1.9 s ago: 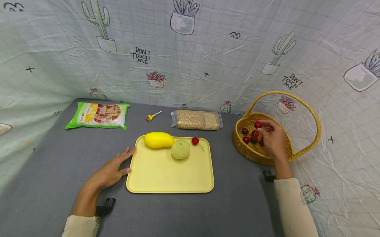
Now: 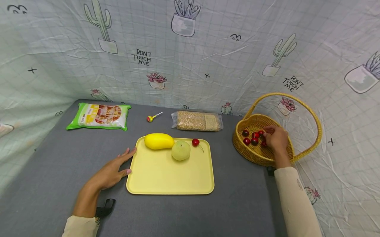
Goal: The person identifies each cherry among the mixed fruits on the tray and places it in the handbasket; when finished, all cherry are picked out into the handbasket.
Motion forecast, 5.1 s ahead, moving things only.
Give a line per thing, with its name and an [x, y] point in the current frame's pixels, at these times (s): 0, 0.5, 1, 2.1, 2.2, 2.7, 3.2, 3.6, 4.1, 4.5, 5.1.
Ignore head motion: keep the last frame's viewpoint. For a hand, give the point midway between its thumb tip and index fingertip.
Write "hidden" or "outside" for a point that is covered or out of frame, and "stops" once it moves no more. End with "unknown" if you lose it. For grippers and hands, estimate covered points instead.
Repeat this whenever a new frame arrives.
red cherry with green stem: [195, 142] [195, 142] [195, 142] [195, 142] [195, 142] [195, 145] [196, 143] [199, 140] [206, 137] [214, 133] [229, 130]
right hand: [265, 130] [258, 122] [237, 126] [195, 144] [194, 145] [191, 146] [193, 144] [197, 142] [204, 136] [213, 133] [228, 131]

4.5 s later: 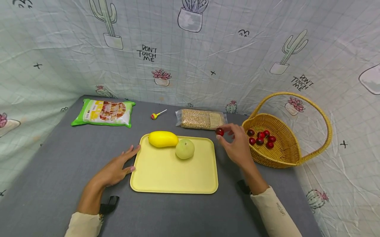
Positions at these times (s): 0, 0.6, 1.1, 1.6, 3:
red cherry with green stem: [220, 132] [234, 130] [246, 130] [258, 131] [267, 142]
right hand: [218, 132] [234, 130] [246, 130] [257, 131] [266, 145]

